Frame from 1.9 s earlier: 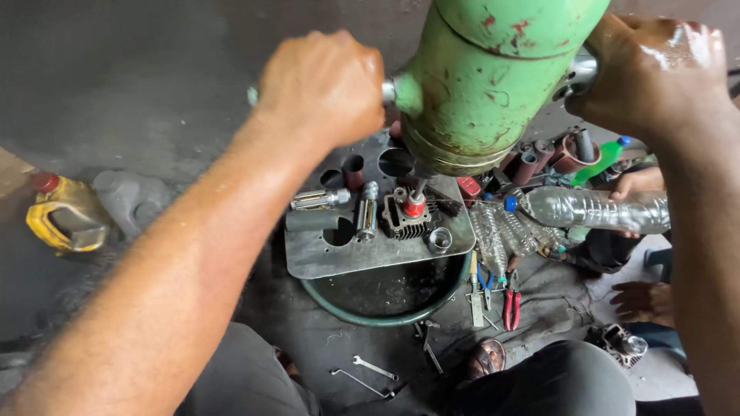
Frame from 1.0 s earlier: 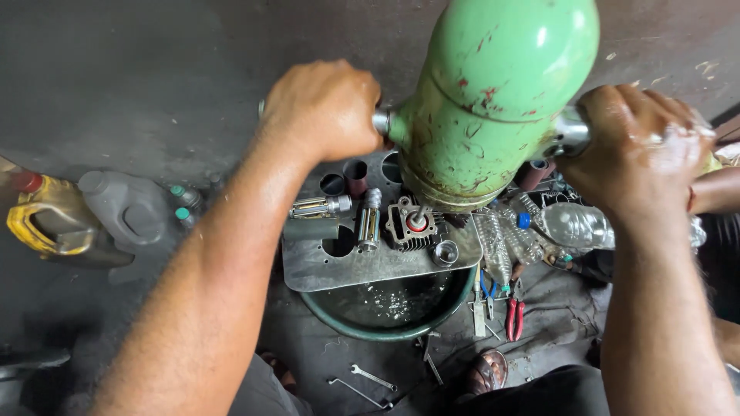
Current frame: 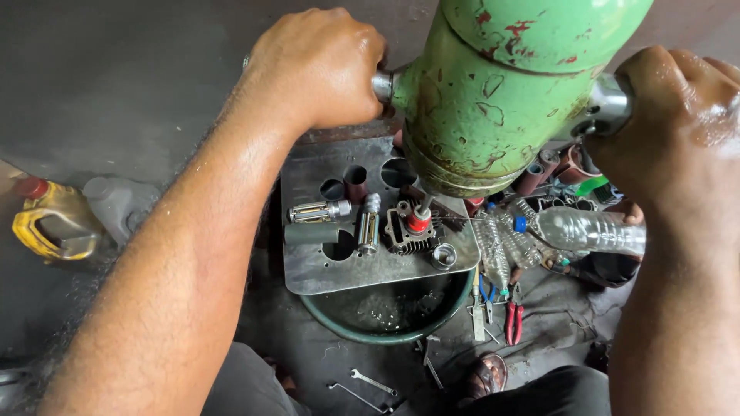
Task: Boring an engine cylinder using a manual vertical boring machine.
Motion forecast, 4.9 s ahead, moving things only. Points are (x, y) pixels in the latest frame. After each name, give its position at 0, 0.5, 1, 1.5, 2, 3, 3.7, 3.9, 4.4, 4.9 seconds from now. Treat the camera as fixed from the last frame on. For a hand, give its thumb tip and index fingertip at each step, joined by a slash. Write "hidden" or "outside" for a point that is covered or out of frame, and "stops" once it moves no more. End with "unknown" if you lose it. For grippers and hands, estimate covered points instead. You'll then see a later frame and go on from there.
green two-handled boring machine: (509, 81) (490, 103) (507, 81) (506, 89) (487, 109) (511, 93) (508, 108) (511, 89) (517, 88) (488, 104)
left hand: (359, 98)/(363, 76) (364, 136)/(363, 126) (381, 129)/(376, 119) (357, 99)/(361, 75) (371, 147)/(365, 135) (358, 107)/(362, 88) (406, 170)/(402, 162) (391, 142)/(387, 135) (376, 93)/(387, 69) (367, 133)/(367, 121)
right hand: (608, 131)/(626, 96) (559, 131)/(578, 106) (563, 105)/(579, 67) (585, 136)/(623, 95) (557, 145)/(576, 120) (583, 142)/(616, 92) (530, 112)/(548, 73) (545, 99)/(575, 63) (595, 122)/(615, 74) (565, 135)/(582, 108)

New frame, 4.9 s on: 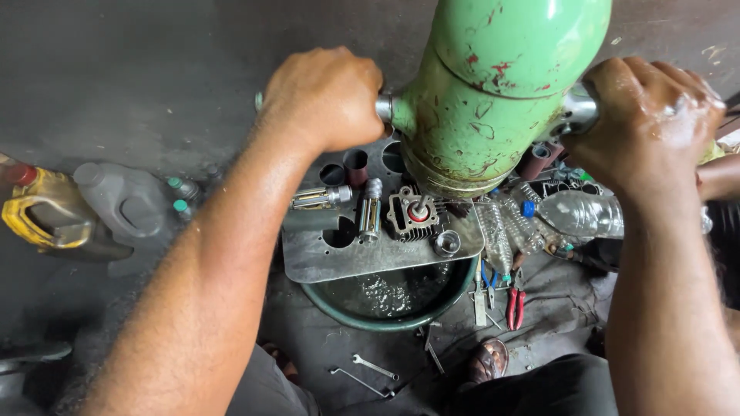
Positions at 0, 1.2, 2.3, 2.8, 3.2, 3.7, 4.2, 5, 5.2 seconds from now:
green two-handled boring machine: (491, 87) (494, 82) (511, 78) (493, 75) (478, 70) (487, 67) (486, 71) (510, 58) (514, 63)
honing tool with red collar and abrasive sleeve: (419, 211) (416, 213) (412, 209) (400, 209) hidden hidden hidden (419, 221) (422, 215)
left hand: (361, 119)/(362, 106) (348, 92)/(354, 74) (393, 105)/(374, 79) (382, 66)/(384, 63) (376, 61)/(378, 58) (384, 62)/(387, 65) (399, 57)/(398, 71) (368, 80)/(366, 64) (377, 87)/(372, 71)
right hand: (575, 120)/(595, 90) (581, 121)/(618, 84) (571, 94)/(606, 31) (419, 236)/(413, 224) (404, 213)/(406, 207) (407, 216)/(399, 204) (408, 228)/(407, 215) (573, 106)/outside (593, 55)/(614, 8)

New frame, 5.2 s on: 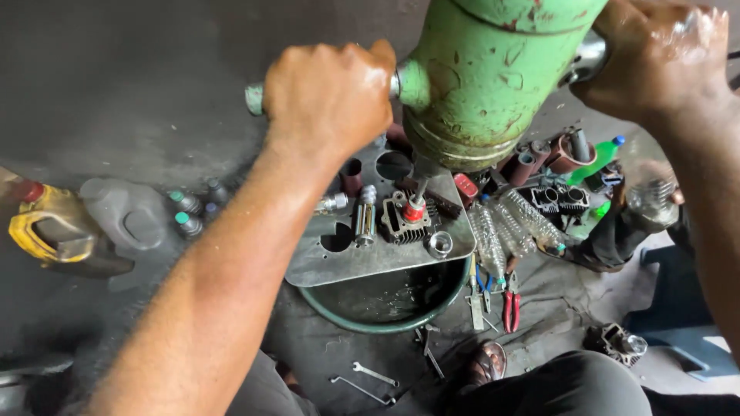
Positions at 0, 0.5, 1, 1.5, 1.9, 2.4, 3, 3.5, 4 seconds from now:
green two-handled boring machine: (495, 64) (489, 68) (488, 66) (479, 73) (475, 78) (467, 87) (478, 95) (483, 81) (491, 75)
left hand: (370, 89)/(364, 74) (366, 65)/(367, 48) (368, 46)/(365, 38) (362, 69)/(367, 43) (362, 81)/(362, 60) (363, 96)/(361, 77) (368, 115)/(370, 110) (367, 97)/(361, 77) (367, 64)/(369, 55)
right hand: (567, 56)/(582, 12) (591, 66)/(618, 43) (599, 54)/(608, 41) (585, 75)/(606, 54) (578, 94)/(585, 40) (568, 104)/(586, 54) (565, 104)/(568, 74) (581, 73)/(597, 51) (585, 65)/(599, 49)

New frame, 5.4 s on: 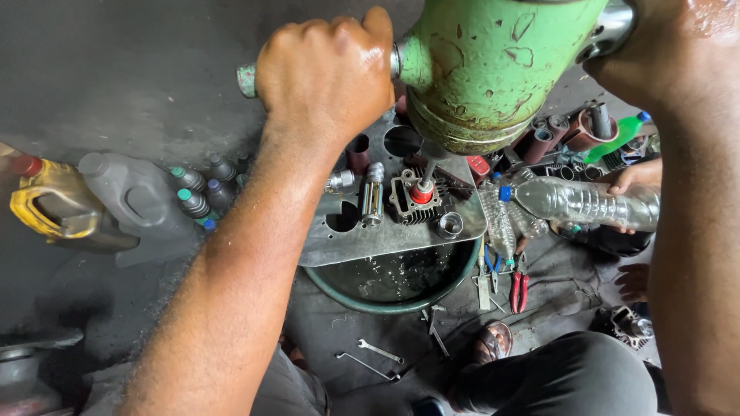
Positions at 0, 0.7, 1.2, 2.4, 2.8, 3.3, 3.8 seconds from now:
green two-handled boring machine: (495, 52) (490, 67) (507, 70) (510, 41) (508, 44) (490, 50) (490, 61)
left hand: (367, 59)/(358, 54) (360, 83)/(362, 91) (383, 111)/(379, 110) (379, 34)/(373, 25) (362, 27)/(362, 37) (368, 58)/(355, 51) (391, 89)/(362, 70)
right hand: (584, 50)/(603, 10) (581, 72)/(598, 34) (569, 68)/(580, 33) (620, 28)/(626, 18) (580, 25)/(586, 2) (587, 50)/(605, 6) (570, 57)/(586, 18)

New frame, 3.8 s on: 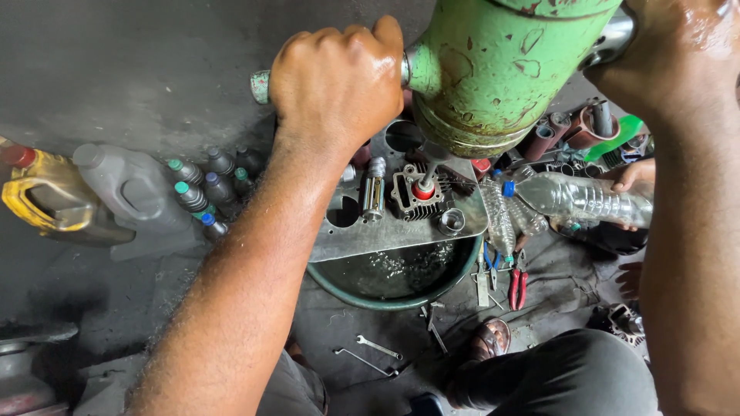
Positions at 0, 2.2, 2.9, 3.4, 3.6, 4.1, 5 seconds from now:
green two-handled boring machine: (503, 55) (519, 35) (499, 50) (495, 55) (489, 62) (509, 65) (502, 45)
right hand: (584, 53)/(603, 13) (620, 21)/(626, 10) (599, 45)/(618, 17) (589, 63)/(614, 15) (593, 73)/(612, 32) (560, 49)/(589, 32) (609, 39)/(625, 18)

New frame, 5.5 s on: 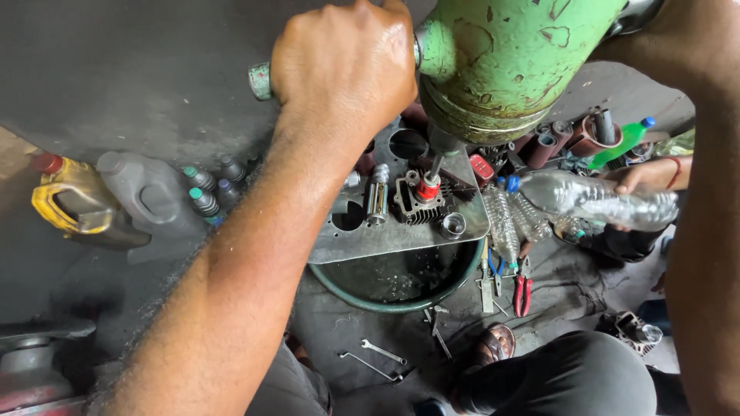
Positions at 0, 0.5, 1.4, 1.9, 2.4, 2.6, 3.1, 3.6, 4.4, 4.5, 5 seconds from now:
green two-handled boring machine: (509, 44) (482, 51) (492, 4) stops
honing tool with red collar and abrasive sleeve: (429, 187) (413, 191) (425, 189) (429, 189) (330, 249) (332, 248) (304, 249) stops
green-capped plastic bottle of dark liquid: hidden hidden (444, 106) (444, 106) (488, 160) (506, 181) (548, 232) (545, 260) (548, 243) (544, 238) (563, 231)
right hand: (579, 56)/(601, 14) (569, 140)/(646, 75) (419, 197)/(418, 183) (454, 170)/(434, 151) (477, 131)/(497, 111) (503, 128)/(505, 113) (527, 226)/(531, 211) (516, 252)/(517, 225) (518, 233)/(520, 219) (519, 227)/(521, 214) (531, 222)/(531, 206)

